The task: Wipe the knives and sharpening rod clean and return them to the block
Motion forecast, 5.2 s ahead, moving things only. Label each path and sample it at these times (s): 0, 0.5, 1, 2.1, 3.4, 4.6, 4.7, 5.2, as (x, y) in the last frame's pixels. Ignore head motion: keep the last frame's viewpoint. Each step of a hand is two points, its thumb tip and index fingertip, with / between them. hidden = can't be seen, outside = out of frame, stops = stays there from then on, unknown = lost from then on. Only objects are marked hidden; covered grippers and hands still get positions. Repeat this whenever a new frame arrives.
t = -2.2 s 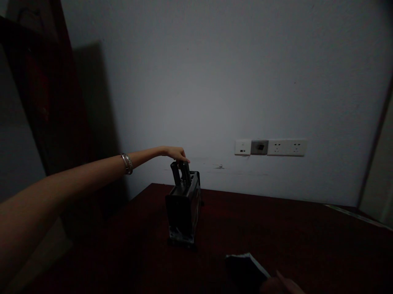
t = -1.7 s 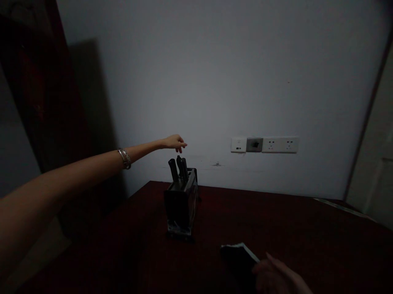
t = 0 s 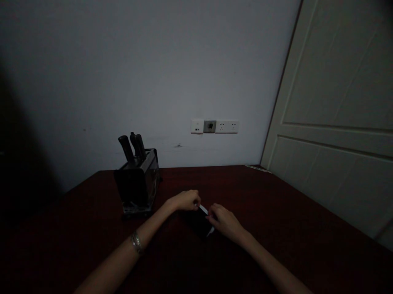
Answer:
black and white cleaning cloth: (199, 221) (198, 206) (225, 197) (275, 239) (280, 227) hidden hidden hidden
left hand: (196, 209)/(199, 208) (203, 191)/(201, 191) (219, 209)/(223, 198) (284, 270)/(274, 234) (280, 251)/(288, 225) (119, 163)/(136, 168) (121, 164)/(137, 170) (123, 165)/(139, 171)
right hand: (209, 217)/(210, 218) (206, 203)/(207, 197) (225, 179)/(225, 180) (285, 234)/(272, 216) (276, 220)/(276, 192) unknown

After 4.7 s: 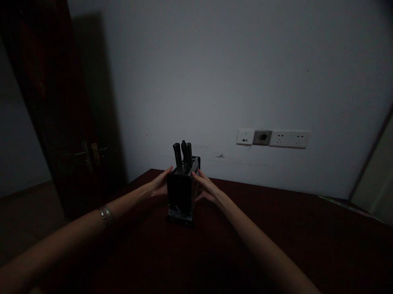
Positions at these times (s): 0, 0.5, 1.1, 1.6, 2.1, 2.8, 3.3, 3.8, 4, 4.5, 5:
black knife block with knives: (183, 192) (183, 192) (182, 192) (196, 189) (253, 194) (326, 211) (340, 220) (345, 226) (345, 225) (338, 223) (338, 223)
left hand: (174, 167)/(186, 175) (176, 168)/(187, 176) (175, 168)/(186, 177) (188, 164)/(200, 173) (243, 165)/(255, 178) (310, 175)/(326, 189) (328, 185)/(335, 194) (336, 193)/(339, 196) (333, 193)/(333, 196) (266, 187)/(268, 193) unknown
right hand: (194, 173)/(198, 168) (193, 173)/(196, 167) (192, 173)/(194, 167) (207, 169)/(205, 164) (263, 172)/(254, 171) (335, 192)/(333, 199) (351, 203)/(354, 206) (363, 212)/(357, 206) (364, 212)/(356, 205) (381, 217)/(364, 215) (366, 181)/(360, 170)

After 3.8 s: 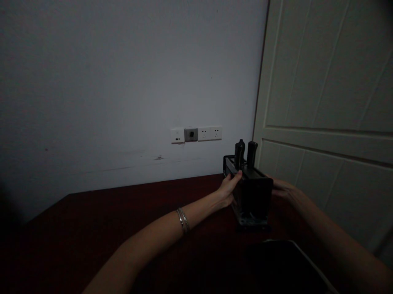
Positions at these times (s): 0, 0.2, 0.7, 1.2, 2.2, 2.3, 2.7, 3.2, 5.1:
black and white cleaning cloth: (285, 267) (285, 267) (285, 267) (285, 267) (285, 267) (285, 267) (285, 267) (285, 267) (296, 272)
left hand: (243, 172)/(244, 174) (241, 173)/(242, 175) (202, 182)/(205, 187) unknown
right hand: (256, 180)/(253, 178) (256, 181)/(252, 177) (263, 181)/(257, 183) (255, 160)/(251, 152) (176, 219)/(178, 209) unknown

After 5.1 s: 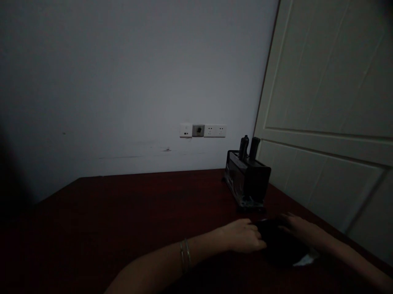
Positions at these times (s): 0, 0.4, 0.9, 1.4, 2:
black and white cleaning cloth: (284, 243) (233, 237) (122, 248) (104, 258) (111, 259)
left hand: (259, 247)/(258, 247) (205, 230)/(210, 228) (94, 244)/(109, 241) (85, 255)/(108, 242) (92, 274)/(116, 246)
right hand: (280, 225)/(274, 221) (244, 229)/(233, 213) (142, 235)/(143, 218) (129, 264)/(122, 254) (134, 272)/(122, 271)

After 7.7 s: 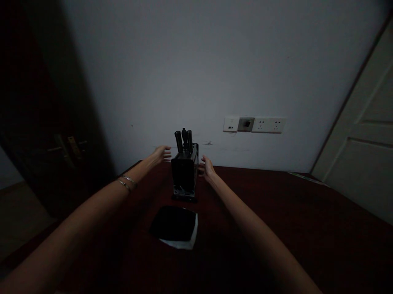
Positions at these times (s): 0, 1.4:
right hand: (199, 159)/(198, 160) (245, 199)/(243, 192)

